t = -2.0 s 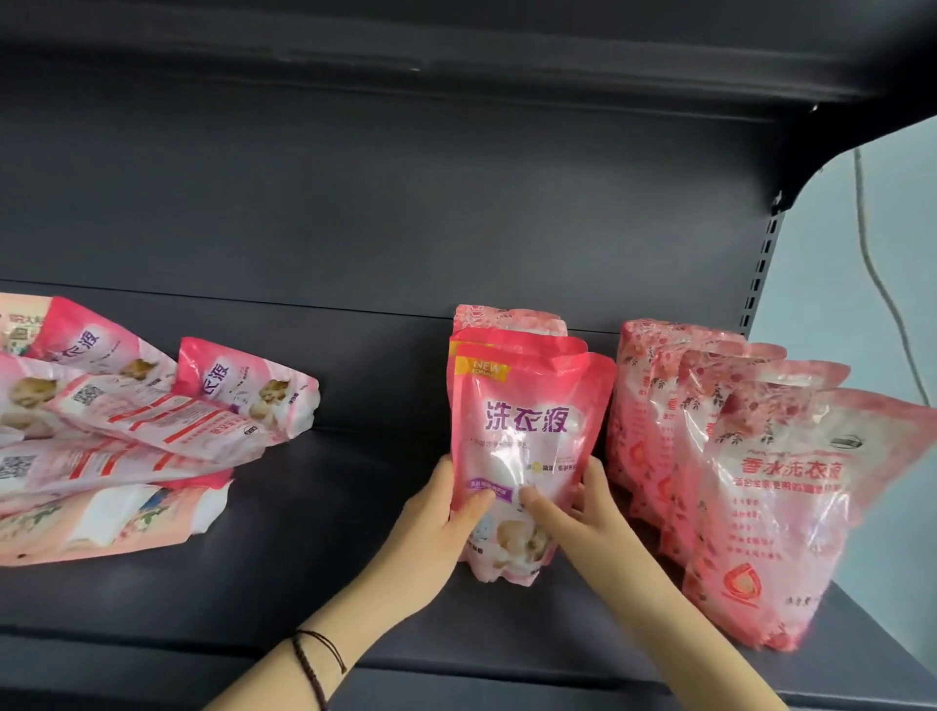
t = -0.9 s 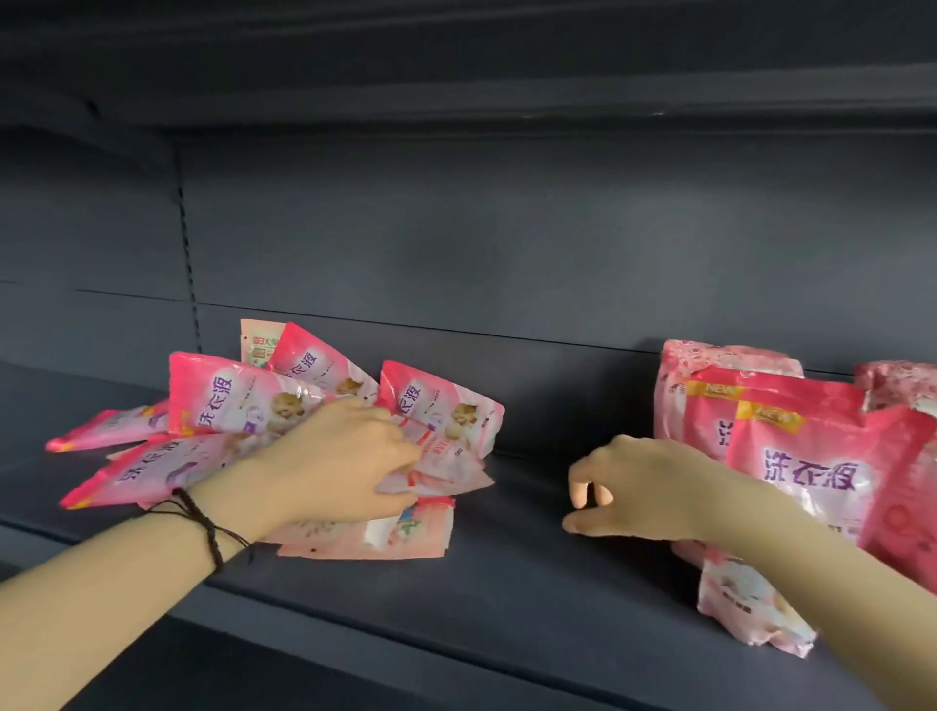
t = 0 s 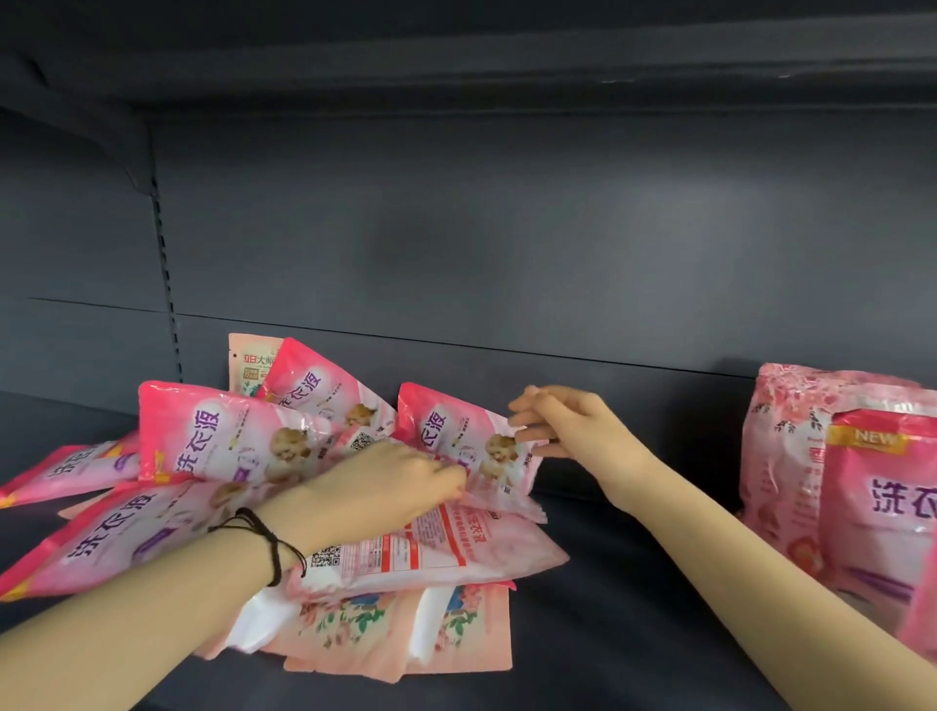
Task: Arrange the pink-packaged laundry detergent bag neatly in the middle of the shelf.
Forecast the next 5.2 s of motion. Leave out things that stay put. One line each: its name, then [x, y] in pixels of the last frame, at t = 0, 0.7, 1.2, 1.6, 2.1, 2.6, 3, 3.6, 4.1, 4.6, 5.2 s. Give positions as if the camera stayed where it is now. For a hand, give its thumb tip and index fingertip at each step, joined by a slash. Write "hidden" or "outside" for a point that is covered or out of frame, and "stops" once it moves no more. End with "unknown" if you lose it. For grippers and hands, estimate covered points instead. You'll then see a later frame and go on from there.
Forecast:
pale pink perfumed detergent pouch: [461, 491] [452, 378] [632, 466] outside outside outside outside outside stops
pale pink perfumed detergent pouch: [425, 550] [425, 550] [425, 550] [425, 550] [425, 550] [425, 550] [425, 550] [425, 550] [425, 550] [476, 544] [427, 392]
left hand: [459, 490]/[450, 487] [384, 320]/[412, 336] [568, 362]/[580, 396] outside outside outside outside [605, 653]/[517, 601] [392, 509]/[344, 484] [491, 570]/[485, 544] [382, 334]/[400, 353]
right hand: [525, 393]/[506, 413] [481, 331]/[457, 336] [711, 398]/[655, 393] outside outside outside outside outside/[810, 643] [540, 521]/[562, 495] [508, 496]/[526, 500] [488, 383]/[472, 403]

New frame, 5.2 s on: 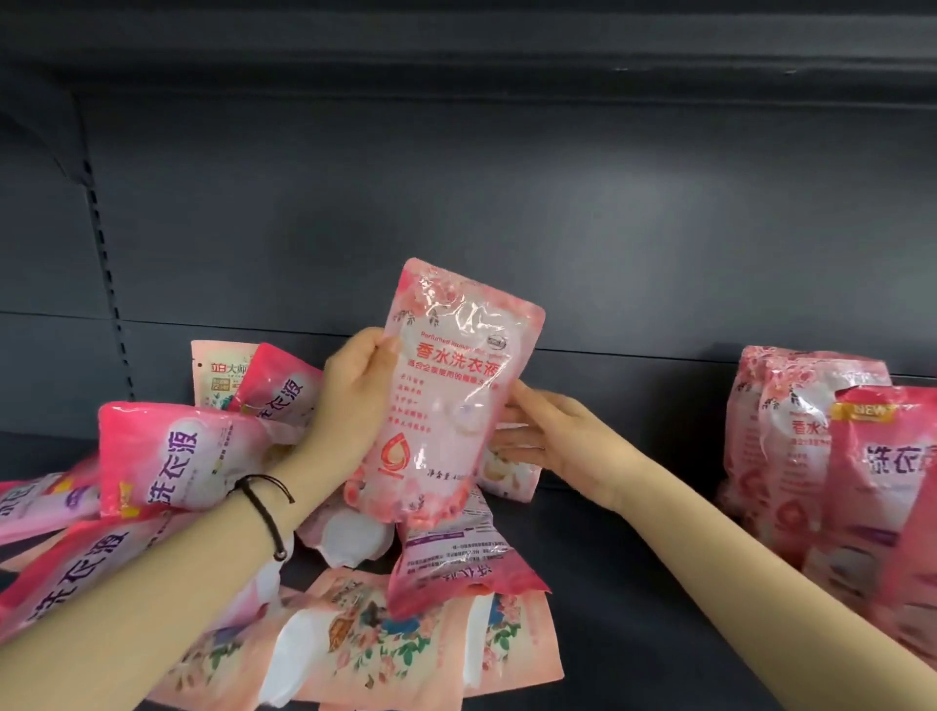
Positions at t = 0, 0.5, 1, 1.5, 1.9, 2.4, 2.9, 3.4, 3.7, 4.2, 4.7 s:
pale pink perfumed detergent pouch: [444, 396] [588, 395] [593, 426] [614, 423] stops
bright pink laundry detergent pouch: [505, 472] [505, 472] [505, 472] [505, 472] [505, 472] [505, 472] [412, 425] [407, 382] [420, 354] [621, 428] [649, 460]
left hand: [393, 337]/[411, 356] [529, 354]/[546, 356] [539, 389]/[542, 406] [562, 389]/[565, 403] [525, 412]/[507, 413] [391, 411]/[378, 401] [377, 419]/[372, 417] [413, 393]/[409, 374] [429, 313]/[436, 309] [583, 351]/[587, 348] [623, 499]/[597, 436]
right hand: [506, 383]/[483, 404] [631, 362]/[611, 369] [630, 402]/[612, 397] [649, 398]/[632, 397] [628, 437]/[658, 448] [490, 421]/[504, 410] [400, 395]/[417, 397] [474, 328]/[472, 335] [519, 291]/[515, 298] [685, 343]/[687, 357] [646, 492]/[673, 447]

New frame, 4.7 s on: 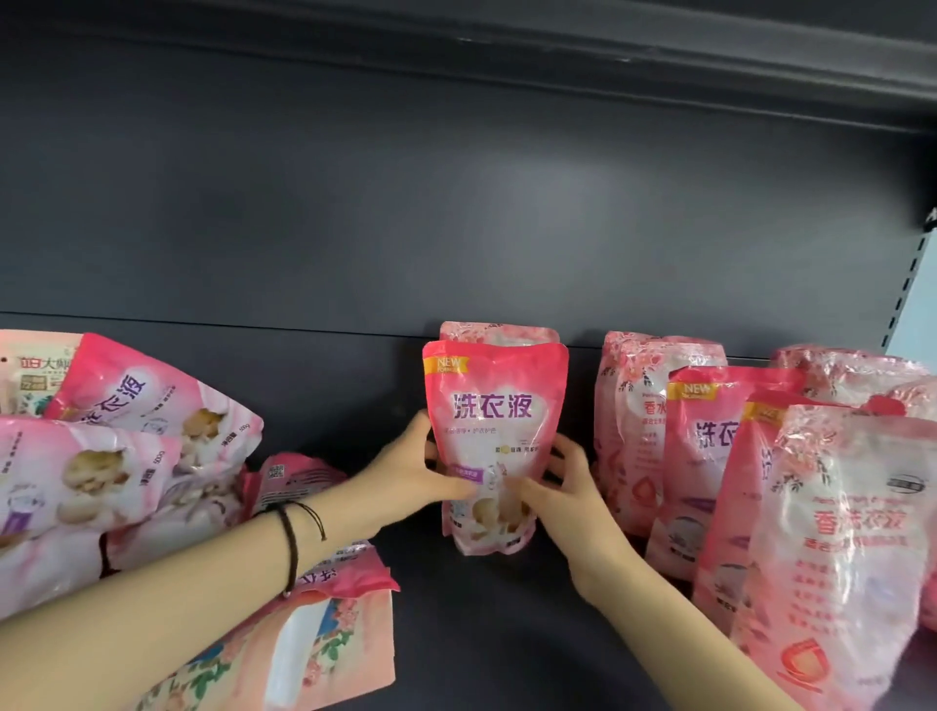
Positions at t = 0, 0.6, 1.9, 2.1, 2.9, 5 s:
bright pink laundry detergent pouch: [493, 444] [504, 448] [322, 435] stops
bright pink laundry detergent pouch: [322, 528] [322, 528] [302, 478] [307, 448] [319, 415] [512, 437]
left hand: [483, 485]/[463, 423] [427, 490]/[421, 467] [208, 574]/[224, 499] [252, 451]/[246, 427] [265, 376]/[284, 368] outside/[120, 693]
right hand: [505, 477]/[535, 431] [531, 468]/[548, 405] [306, 425]/[312, 434] [321, 356]/[318, 367] [367, 395]/[343, 406] [282, 614]/[317, 603]

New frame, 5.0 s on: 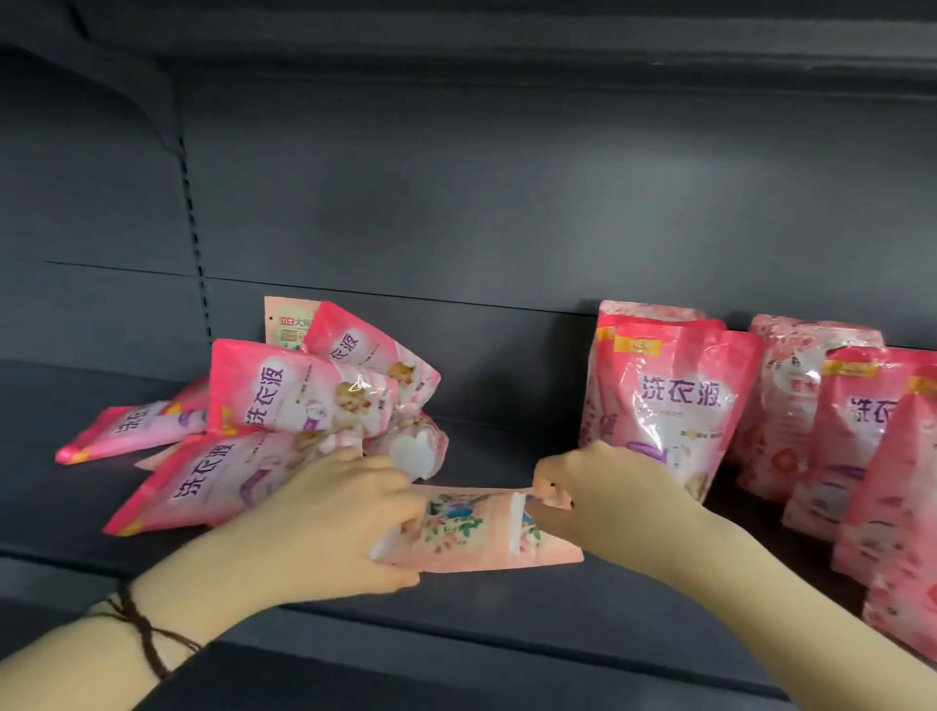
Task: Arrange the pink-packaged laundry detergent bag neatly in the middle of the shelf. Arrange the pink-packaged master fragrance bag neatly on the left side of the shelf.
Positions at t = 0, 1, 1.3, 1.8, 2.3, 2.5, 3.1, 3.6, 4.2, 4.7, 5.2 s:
peach floral master fragrance pouch: [454, 531] [502, 488] [485, 462] [631, 476] [704, 486] [709, 490] [707, 426] stops
peach floral master fragrance pouch: [545, 535] [545, 535] [545, 535] [545, 535] [545, 535] [545, 535] [545, 535] [509, 541] [509, 466] [691, 517] [741, 533]
left hand: [427, 580]/[418, 530] [451, 498]/[430, 429] [426, 439]/[429, 427] [609, 441]/[618, 430] [684, 458]/[685, 448] [653, 486]/[651, 477] [442, 507]/[418, 484] [411, 493]/[412, 487] [477, 476]/[484, 476] [632, 493]/[643, 517] [708, 597]/[686, 547]
right hand: [526, 494]/[539, 495] [513, 440]/[505, 451] [511, 421]/[503, 437] [684, 459]/[658, 456] [752, 492]/[729, 491] [743, 515]/[786, 562] [515, 487]/[529, 471] [462, 486]/[457, 493] [568, 427]/[546, 434] [764, 485]/[747, 490] [787, 564]/[781, 544]

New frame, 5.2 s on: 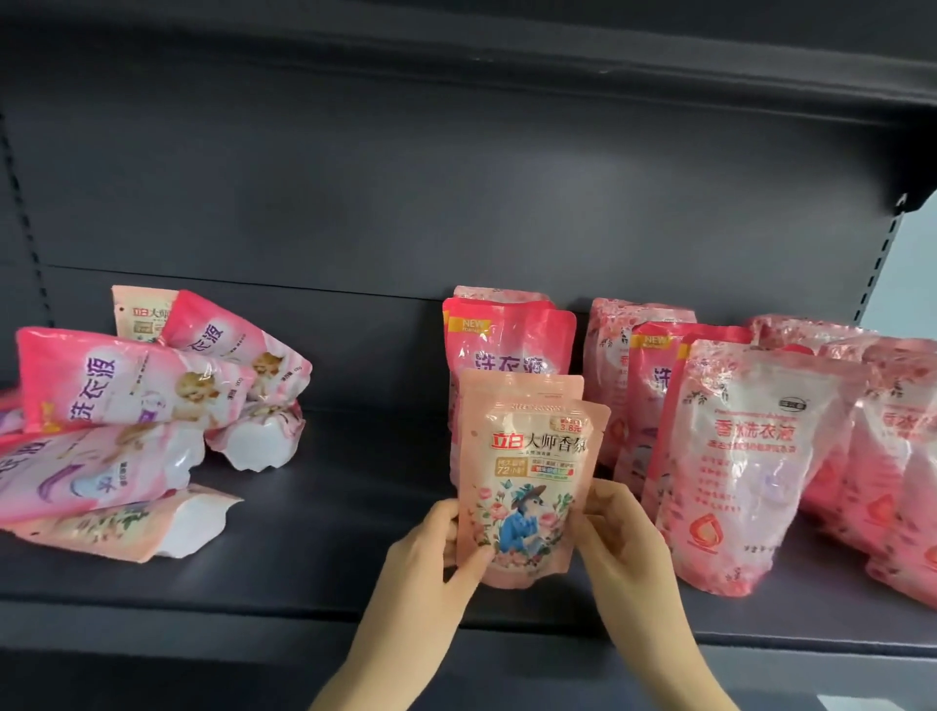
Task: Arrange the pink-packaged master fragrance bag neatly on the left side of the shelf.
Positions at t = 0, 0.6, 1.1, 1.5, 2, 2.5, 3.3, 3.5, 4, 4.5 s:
peach floral master fragrance pouch: [524, 488] [526, 469] stops
bright pink laundry detergent pouch: [237, 347] [237, 347] [237, 347] [237, 347] [237, 347] [206, 347] [233, 325] [253, 316] [339, 346] [336, 352]
left hand: [497, 550]/[486, 507] [362, 523]/[352, 495] [76, 440]/[60, 433] [139, 343]/[130, 343] [174, 311]/[166, 312] [171, 331]/[170, 316] [188, 287]/[190, 279] [211, 264]/[216, 271] [310, 273]/[322, 272] [304, 327]/[310, 308]
right hand: [568, 514]/[560, 496] [496, 544]/[524, 530] [227, 453]/[277, 443] [242, 359]/[276, 353] [231, 316]/[242, 303] [187, 305]/[194, 292] [240, 277]/[244, 280] [277, 262]/[280, 266] [378, 289]/[376, 300] [350, 360]/[366, 346]

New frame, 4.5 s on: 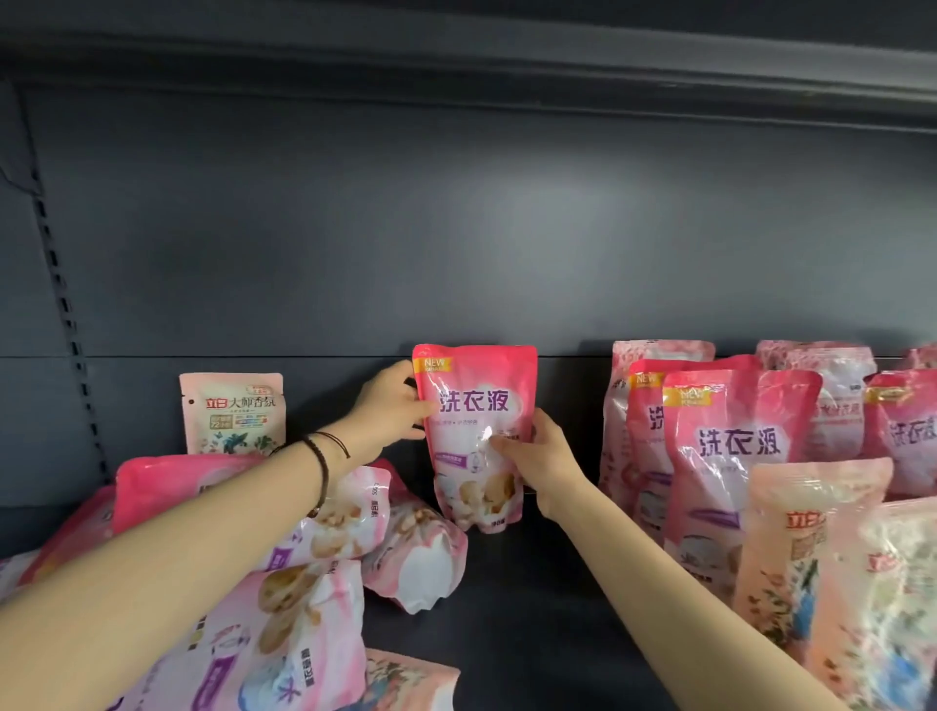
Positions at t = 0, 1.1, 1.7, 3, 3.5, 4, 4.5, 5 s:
bright pink laundry detergent pouch: [476, 432] [450, 360] stops
bright pink laundry detergent pouch: [293, 516] [293, 516] [241, 520] [500, 455] [498, 457] [480, 466] [479, 451] [479, 451]
left hand: [435, 406]/[438, 381] [144, 489]/[142, 456] [121, 540]/[120, 514] [453, 381]/[452, 409] [475, 490]/[454, 416] [461, 498]/[446, 414] [319, 515]/[295, 508] [273, 487]/[271, 481]
right hand: [491, 439]/[500, 418] [391, 490]/[415, 471] [178, 454]/[191, 479] [551, 382]/[538, 388] [500, 464]/[513, 452] [484, 473]/[499, 473] [431, 541]/[470, 523] [305, 494]/[324, 493]

